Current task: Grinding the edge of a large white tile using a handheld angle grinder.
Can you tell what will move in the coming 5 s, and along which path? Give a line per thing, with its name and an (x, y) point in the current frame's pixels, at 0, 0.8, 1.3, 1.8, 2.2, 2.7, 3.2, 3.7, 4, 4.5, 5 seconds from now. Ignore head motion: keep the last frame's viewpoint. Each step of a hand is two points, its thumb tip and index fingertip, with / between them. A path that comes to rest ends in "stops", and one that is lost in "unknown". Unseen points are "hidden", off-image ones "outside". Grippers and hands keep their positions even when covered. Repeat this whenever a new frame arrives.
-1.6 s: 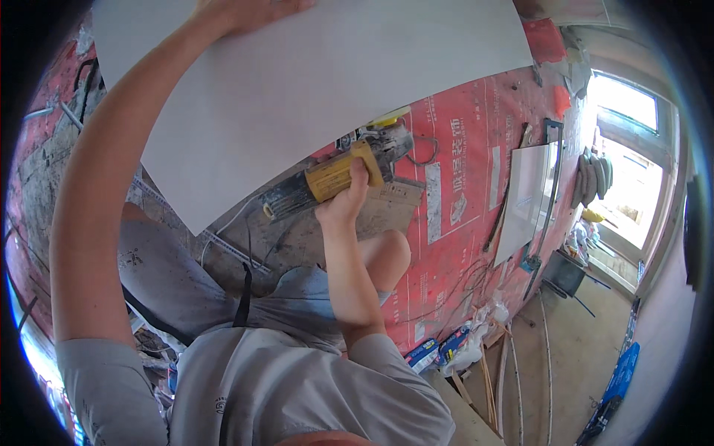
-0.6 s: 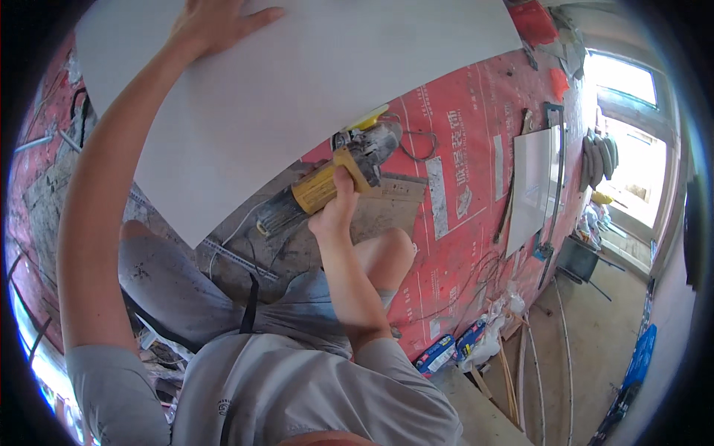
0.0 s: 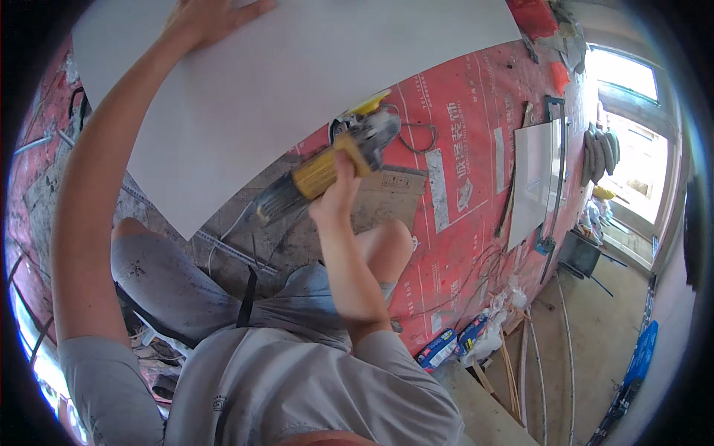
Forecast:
yellow and black angle grinder: (327, 169) (287, 209) (265, 221) (246, 242) (244, 247) (245, 244) (250, 239) (259, 240) (249, 256) (340, 173) (460, 223)
left hand: (267, 7)/outside (257, 14)/outside (269, 4)/outside (275, 2)/outside (282, 9)/outside (275, 2)/outside (279, 8)/outside (283, 7)/outside (273, 6)/outside (267, 5)/outside (253, 181)/(283, 131)
right hand: (338, 155)/(341, 144) (293, 195)/(295, 178) (269, 215)/(270, 199) (249, 238)/(251, 218) (250, 242)/(251, 221) (247, 241)/(252, 220) (251, 239)/(255, 218) (262, 231)/(268, 211) (240, 260)/(248, 241) (358, 161)/(361, 153) (461, 216)/(468, 205)

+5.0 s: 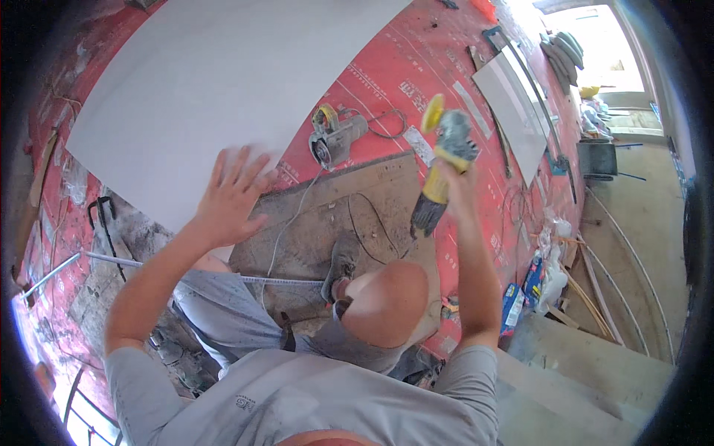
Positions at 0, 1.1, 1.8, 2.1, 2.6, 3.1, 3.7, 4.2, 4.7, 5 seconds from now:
yellow and black angle grinder: (443, 167) (362, 120) (383, 115) (384, 108) (390, 98) (390, 102) (381, 112) (390, 94) (390, 87) (391, 86)
left hand: (264, 209)/(269, 163) (219, 58)/(209, 34) (223, 59)/(210, 37) (221, 59)/(210, 35) (218, 60)/(209, 35) (219, 62)/(212, 36) (217, 68)/(203, 46) (219, 63)/(209, 38) stops
right hand: (439, 161)/(441, 150) (354, 123)/(360, 111) (368, 130)/(382, 106) (372, 121)/(388, 99) (378, 110)/(389, 91) (374, 118)/(384, 99) (363, 133)/(381, 108) (374, 106)/(386, 90) (385, 94)/(394, 78) (387, 92)/(394, 77)

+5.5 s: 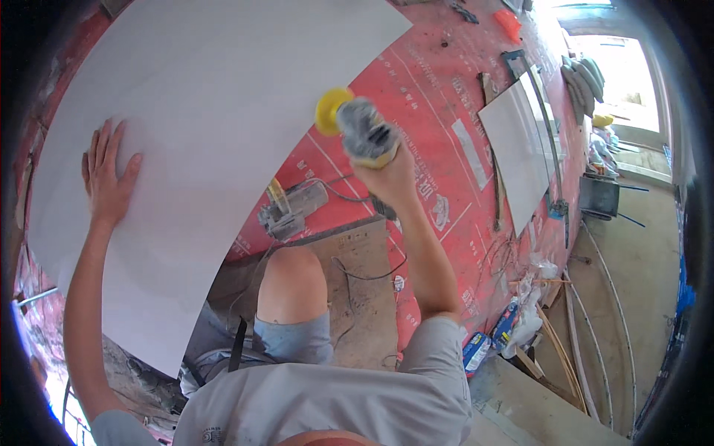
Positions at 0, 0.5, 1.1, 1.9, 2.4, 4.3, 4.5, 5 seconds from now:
yellow and black angle grinder: (369, 145) (383, 133) (406, 111) (402, 115) (388, 129) (276, 280) (274, 299) (259, 295)
right hand: (353, 163)/(369, 138) (366, 141)/(379, 118) (389, 118)/(398, 100) (387, 117)/(393, 103) (373, 135)/(383, 118) (290, 266)/(270, 257) (286, 288)/(266, 281) (270, 275)/(253, 269)

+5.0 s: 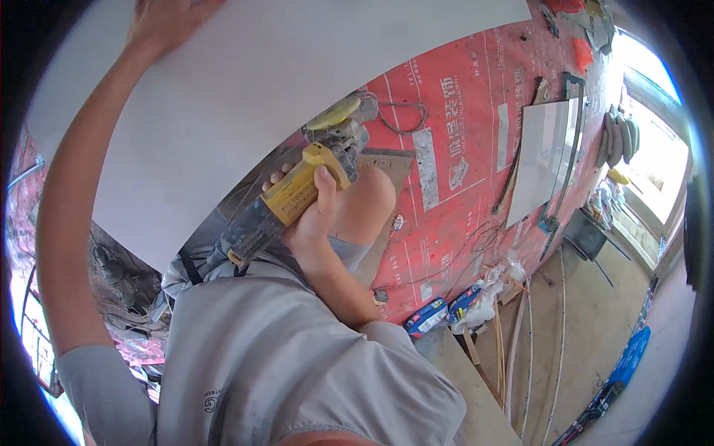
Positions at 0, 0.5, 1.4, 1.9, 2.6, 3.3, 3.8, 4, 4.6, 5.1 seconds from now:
yellow and black angle grinder: (299, 187) (303, 182) (315, 174) (319, 171) (329, 162) (342, 152) (353, 144) (359, 140) (366, 136) (365, 134)
right hand: (322, 169)/(300, 158) (329, 161)/(307, 150) (343, 155)/(319, 142) (348, 149)/(322, 142) (359, 140)/(337, 132) (374, 133)/(350, 124) (384, 128)/(360, 121) (388, 122)/(364, 115) (401, 116)/(376, 107) (395, 120)/(369, 112)

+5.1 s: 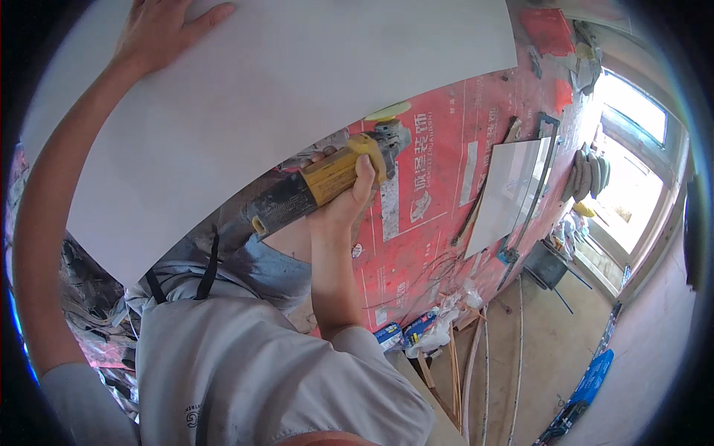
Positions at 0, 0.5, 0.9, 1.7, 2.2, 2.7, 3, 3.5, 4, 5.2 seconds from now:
yellow and black angle grinder: (334, 173) (298, 198) (292, 202) (305, 192) (285, 205) (274, 214) (271, 217) (299, 197) (310, 188) (340, 164)
right hand: (364, 163)/(340, 151) (327, 183)/(307, 169) (320, 185)/(298, 174) (340, 175)/(317, 165) (312, 189)/(291, 177) (301, 197)/(281, 182) (296, 200)/(276, 186) (329, 180)/(304, 169) (344, 173)/(320, 162) (376, 145)/(356, 135)

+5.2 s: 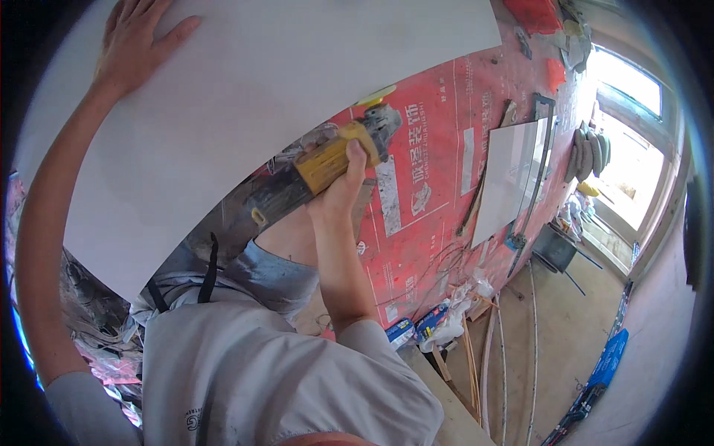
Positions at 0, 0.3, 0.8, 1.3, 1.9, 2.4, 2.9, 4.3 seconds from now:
yellow and black angle grinder: (327, 163) (324, 165) (348, 147) (341, 152) (348, 149) (359, 138) (364, 136) (314, 173)
right hand: (361, 140)/(340, 132) (359, 140)/(339, 133) (374, 135)/(352, 127) (374, 132)/(352, 127) (384, 127)/(365, 120) (388, 123)/(369, 115) (389, 122)/(372, 115) (337, 158)/(319, 150)

